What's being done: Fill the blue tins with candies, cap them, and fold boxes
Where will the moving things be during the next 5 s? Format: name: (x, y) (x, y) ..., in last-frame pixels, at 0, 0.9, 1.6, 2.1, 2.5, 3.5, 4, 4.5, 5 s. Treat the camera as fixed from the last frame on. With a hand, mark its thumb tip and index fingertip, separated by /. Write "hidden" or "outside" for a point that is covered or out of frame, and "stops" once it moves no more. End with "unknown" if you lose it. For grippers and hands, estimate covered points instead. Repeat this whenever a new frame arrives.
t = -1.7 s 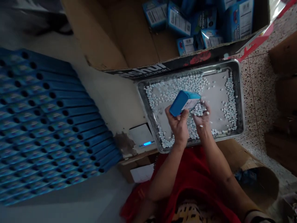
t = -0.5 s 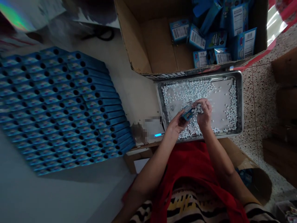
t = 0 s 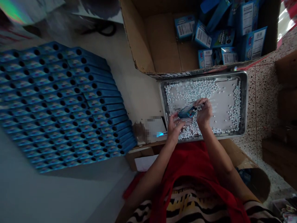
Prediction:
blue candy tin: (187, 112) (183, 107) (194, 91) (193, 104) (190, 109) (175, 109) (179, 117) (187, 117) (186, 114)
handful of white candies: hidden hidden hidden (214, 104) (207, 106) hidden hidden hidden hidden
handful of white candies: hidden hidden hidden hidden hidden hidden hidden (205, 112) (197, 113)
left hand: (185, 117)/(180, 113) (187, 110)/(181, 103) (195, 92)/(191, 90) (196, 107)/(190, 100) (195, 112)/(190, 105) (180, 111)/(175, 104) (180, 120)/(176, 114) (189, 118)/(187, 112) (189, 116)/(187, 109)

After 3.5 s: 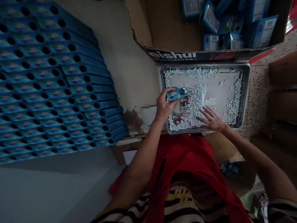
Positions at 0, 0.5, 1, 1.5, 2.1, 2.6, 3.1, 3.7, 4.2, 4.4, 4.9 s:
blue candy tin: (176, 95) (180, 105) (188, 105) (188, 102) (182, 99) (175, 100) (180, 106) (175, 110) (138, 121) stops
handful of white candies: hidden hidden (208, 99) (202, 99) hidden hidden hidden hidden hidden hidden hidden
left hand: (181, 98)/(176, 91) (180, 109)/(176, 102) (189, 108)/(187, 101) (190, 106)/(189, 98) (183, 102)/(179, 95) (178, 104)/(173, 96) (181, 110)/(182, 102) (178, 113)/(175, 105) (143, 122)/(139, 115) (143, 124)/(128, 113) (132, 141)/(128, 135)
right hand: (200, 126)/(195, 118) (189, 108)/(190, 107) (216, 88)/(202, 89) (212, 89)/(203, 99) (195, 115)/(196, 103) (190, 101)/(190, 101) (191, 105)/(186, 106) (196, 104)/(195, 101) (186, 76)/(200, 66) (187, 84)/(190, 82) (192, 108)/(195, 111)

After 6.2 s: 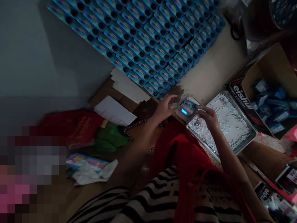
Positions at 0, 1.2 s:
left hand: (178, 109)/(177, 97) (170, 111)/(169, 103)
right hand: (198, 110)/(197, 108) (210, 128)/(213, 126)

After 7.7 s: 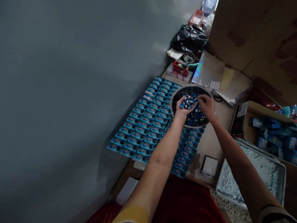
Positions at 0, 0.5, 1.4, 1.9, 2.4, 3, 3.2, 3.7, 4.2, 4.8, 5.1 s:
handful of blue metal caps: (187, 103) (188, 98) (163, 123) (171, 150) (175, 154) (176, 148) (172, 148) (173, 151) (175, 152) (172, 148) (171, 151)
left hand: (186, 96)/(188, 95) (184, 94)/(189, 92) (161, 115)/(162, 115) (170, 144)/(172, 143) (176, 147)/(176, 146) (175, 143)/(176, 142) (172, 142)/(174, 141) (174, 145)/(174, 145) (176, 145)/(176, 145) (172, 143)/(172, 143) (172, 145)/(172, 145)
right hand: (198, 99)/(195, 98) (183, 107)/(181, 108) (198, 148)/(197, 147) (197, 143)/(198, 140) unknown

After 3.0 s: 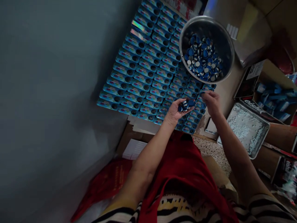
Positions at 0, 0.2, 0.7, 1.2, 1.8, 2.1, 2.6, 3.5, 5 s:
handful of blue metal caps: (186, 105) (182, 105) (183, 108) (186, 109) (182, 105) (182, 107) (180, 114) (183, 116) (177, 113)
left hand: (185, 100)/(186, 98) (183, 99)/(184, 98) (184, 102)/(184, 102) (187, 103)/(186, 102) (181, 100)/(181, 100) (182, 102)/(182, 101) (181, 108)/(182, 108) (185, 109)/(185, 109) (174, 107)/(177, 105)
right hand: (200, 97)/(198, 96) (205, 110)/(204, 109) (204, 110)/(205, 106) (197, 107)/(196, 106) (200, 115)/(202, 112) (195, 108)/(195, 106) (199, 120)/(199, 120) (193, 112)/(194, 113) (177, 121)/(177, 122)

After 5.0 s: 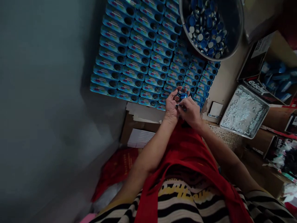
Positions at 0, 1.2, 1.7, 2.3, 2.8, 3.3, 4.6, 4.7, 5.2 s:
handful of blue metal caps: (181, 96) (188, 107) (190, 95) (180, 92) (182, 91) (184, 96) (176, 94) (174, 95) (175, 97)
left hand: (177, 90)/(181, 87) (189, 98)/(191, 97) (190, 88)/(192, 88) (182, 85)/(183, 84) (184, 82)/(184, 84) (188, 87)/(189, 86) (177, 86)/(182, 84) (176, 85)/(181, 83) (177, 87)/(176, 89)
right hand: (182, 105)/(181, 106) (189, 101)/(188, 97) (204, 81)/(201, 78) (197, 82)/(196, 82) (192, 84)/(187, 81) (191, 91)/(185, 86) (192, 89)/(191, 89) (194, 93)/(192, 93) (186, 89)/(189, 88)

